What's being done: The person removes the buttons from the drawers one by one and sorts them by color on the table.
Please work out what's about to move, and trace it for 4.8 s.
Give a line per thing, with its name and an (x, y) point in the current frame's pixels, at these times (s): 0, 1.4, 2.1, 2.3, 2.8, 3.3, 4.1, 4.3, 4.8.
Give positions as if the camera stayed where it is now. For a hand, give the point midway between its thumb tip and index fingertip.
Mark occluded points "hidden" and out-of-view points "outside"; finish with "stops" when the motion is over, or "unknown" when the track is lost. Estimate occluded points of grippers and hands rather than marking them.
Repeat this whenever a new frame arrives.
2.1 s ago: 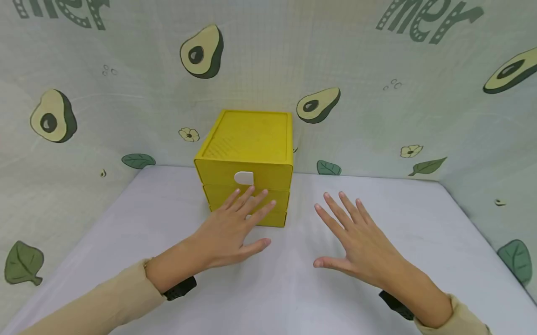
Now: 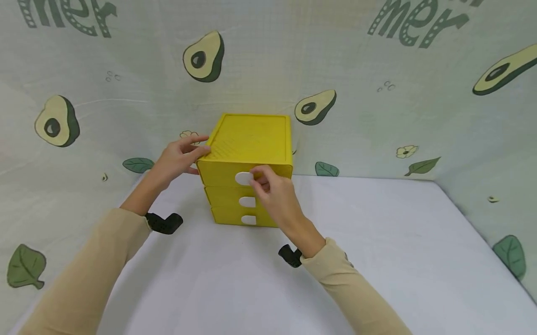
yellow plastic drawer with white handle: (244, 175) (242, 181) (239, 187) (240, 189) (238, 195) (237, 199) stops
right hand: (250, 179) (249, 193) (247, 205) (247, 209) (245, 220) (244, 228) (243, 234) (243, 234) (254, 230)

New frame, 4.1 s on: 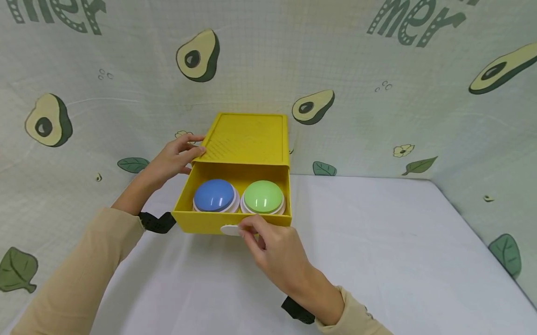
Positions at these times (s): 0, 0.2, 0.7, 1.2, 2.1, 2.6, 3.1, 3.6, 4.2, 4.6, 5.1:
green button with white base: (263, 198) (263, 198) (263, 198) (263, 198) (263, 198) (263, 199) (263, 197) (261, 192) (275, 179) (298, 177) (318, 183)
right hand: (241, 235) (241, 235) (251, 231) (279, 195) (255, 202) (255, 207) (255, 207) (252, 197) (268, 183) (295, 179) (316, 184)

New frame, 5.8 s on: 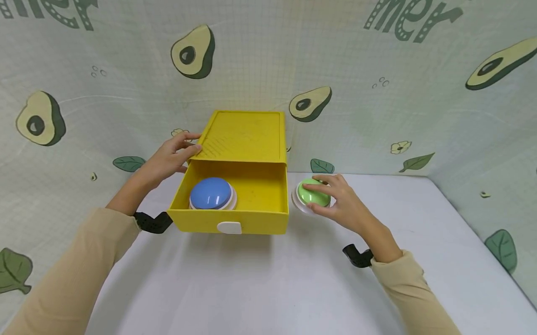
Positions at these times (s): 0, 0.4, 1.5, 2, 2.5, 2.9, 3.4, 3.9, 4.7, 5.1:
green button with white base: (312, 196) (309, 201) (303, 208) stops
right hand: (309, 198) (306, 203) (300, 210) (301, 211) (302, 211) (303, 208) (303, 196) (305, 184) (255, 195) (231, 191)

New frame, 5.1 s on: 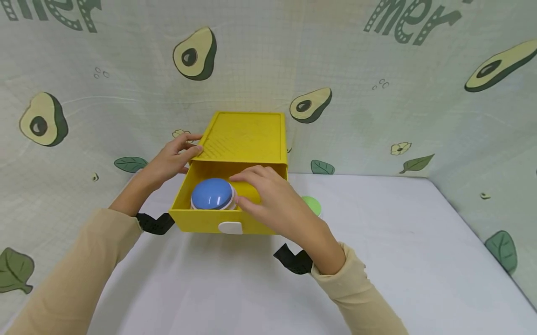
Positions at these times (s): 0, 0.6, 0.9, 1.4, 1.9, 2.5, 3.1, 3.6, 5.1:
blue button with white base: (213, 195) (213, 195) (213, 195) (212, 197) (212, 197) (213, 197) (215, 195) (219, 188) (288, 173)
right hand: (233, 192) (208, 194) (205, 197) (204, 199) (203, 200) (205, 199) (206, 195) (211, 187) (289, 170)

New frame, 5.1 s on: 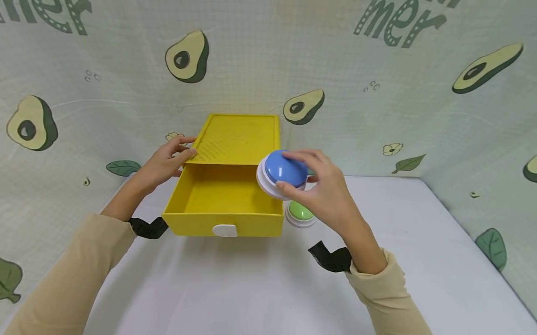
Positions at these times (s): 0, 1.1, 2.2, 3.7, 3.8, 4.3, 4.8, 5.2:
blue button with white base: (282, 174) (323, 191) (338, 206) (336, 213) stops
right hand: (282, 171) (325, 188) (340, 202) (338, 209) (339, 210) (339, 207) (331, 195) (316, 206)

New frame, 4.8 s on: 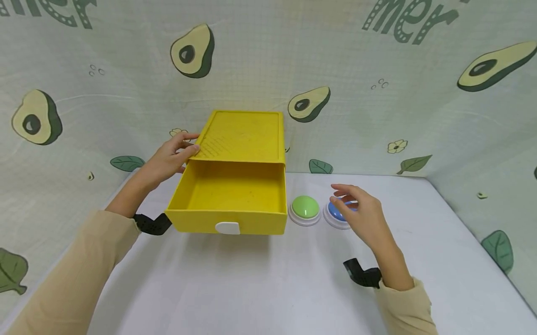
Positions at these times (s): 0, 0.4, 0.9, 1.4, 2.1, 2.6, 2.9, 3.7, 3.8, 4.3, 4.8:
yellow plastic drawer with white handle: (229, 200) (229, 200) (229, 200) (229, 200) (230, 199) (231, 196) (233, 192) (236, 179) (236, 177) stops
right hand: (335, 194) (320, 206) (261, 239) (236, 237) (236, 228) (238, 222) (238, 215) (242, 184) (242, 181) (243, 175) (244, 175)

